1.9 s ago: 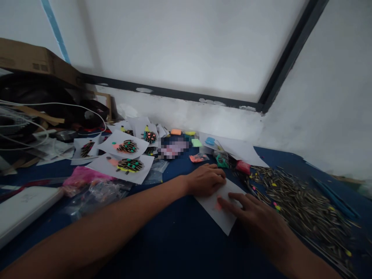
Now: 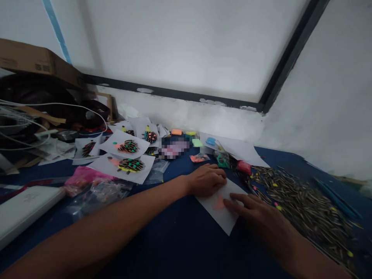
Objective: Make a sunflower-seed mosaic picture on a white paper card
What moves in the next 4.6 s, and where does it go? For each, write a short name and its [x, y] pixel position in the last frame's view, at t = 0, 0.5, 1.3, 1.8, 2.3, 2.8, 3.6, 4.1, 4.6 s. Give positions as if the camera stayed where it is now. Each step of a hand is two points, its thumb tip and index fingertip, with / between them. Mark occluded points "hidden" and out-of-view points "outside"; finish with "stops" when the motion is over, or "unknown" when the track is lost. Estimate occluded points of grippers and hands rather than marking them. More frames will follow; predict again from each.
white paper card with pink clay patch: [223, 203] [223, 203] [223, 203] [222, 203] [223, 203] [223, 203] [223, 202] [223, 202] [230, 206]
right hand: [250, 209]/[222, 202] [246, 216]/[217, 208] [234, 225]/[212, 215] [231, 219]/[213, 209] [227, 221]/[213, 217] [236, 213]/[220, 205] [235, 221]/[218, 216] [234, 219]/[219, 215] [245, 208]/[232, 202]

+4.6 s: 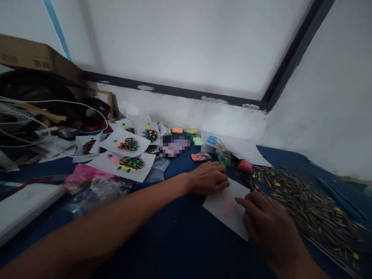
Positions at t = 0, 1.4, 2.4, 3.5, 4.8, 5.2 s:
white paper card with pink clay patch: [232, 206] [220, 201] stops
left hand: [229, 185]/[223, 186] [222, 179]/[219, 179] [216, 195]/[226, 183] [211, 216]/[228, 182] [207, 214]/[228, 185] [207, 214]/[228, 185]
right hand: [247, 208]/[235, 201] [256, 204]/[237, 193] [234, 211]/[217, 201] [232, 205]/[215, 198] [239, 218]/[215, 210] [236, 221]/[213, 212]

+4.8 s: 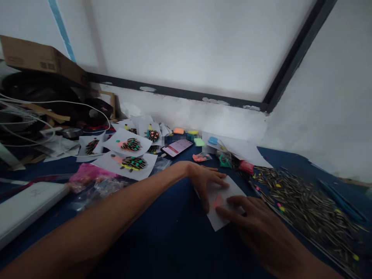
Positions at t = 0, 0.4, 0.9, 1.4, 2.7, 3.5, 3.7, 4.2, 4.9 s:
left hand: [208, 214]/[229, 185] [208, 214]/[229, 185] [208, 214]/[229, 185] [208, 213]/[229, 185] [208, 213]/[229, 185] [208, 202]/[230, 188] [214, 189]/[231, 187] [229, 193]/[239, 191] [229, 193]/[236, 190]
right hand: [240, 218]/[216, 210] [237, 221]/[214, 212] [230, 222]/[211, 207] [233, 221]/[214, 211] [236, 219]/[214, 206] [242, 208]/[226, 201] [240, 212]/[224, 207] [237, 221]/[217, 216] [220, 226]/[211, 210]

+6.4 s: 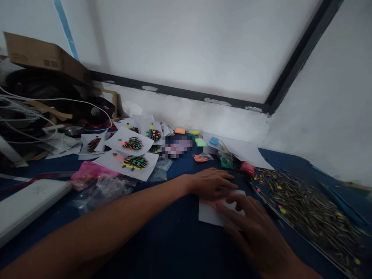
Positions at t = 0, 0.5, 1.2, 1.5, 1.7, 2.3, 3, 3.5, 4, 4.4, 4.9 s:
right hand: [225, 222]/[214, 206] [223, 222]/[215, 210] [229, 219]/[219, 213] [227, 220]/[217, 212] [223, 223]/[214, 207] [222, 223]/[213, 208] [227, 217]/[217, 205] [224, 217]/[215, 206] [225, 218]/[216, 205] [224, 218]/[216, 204] [228, 216]/[220, 206]

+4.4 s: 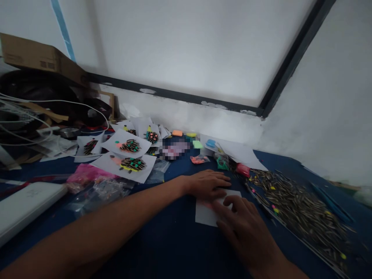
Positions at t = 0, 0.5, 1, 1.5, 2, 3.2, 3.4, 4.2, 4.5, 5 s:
right hand: [219, 217]/[212, 204] [224, 215]/[216, 206] [221, 217]/[213, 207] [222, 217]/[214, 207] [220, 218]/[212, 202] [224, 215]/[217, 204] [221, 215]/[215, 202] [227, 213]/[216, 204] stops

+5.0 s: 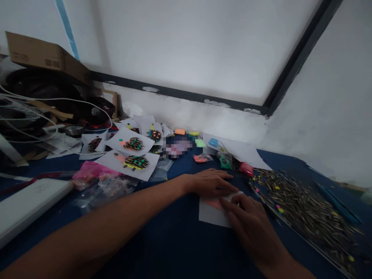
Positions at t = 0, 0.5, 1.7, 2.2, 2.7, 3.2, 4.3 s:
right hand: [231, 210]/[218, 201] [228, 213]/[216, 206] [226, 216]/[214, 207] [227, 214]/[217, 205] [228, 213]/[217, 203] [233, 215]/[220, 209] [226, 218]/[218, 205]

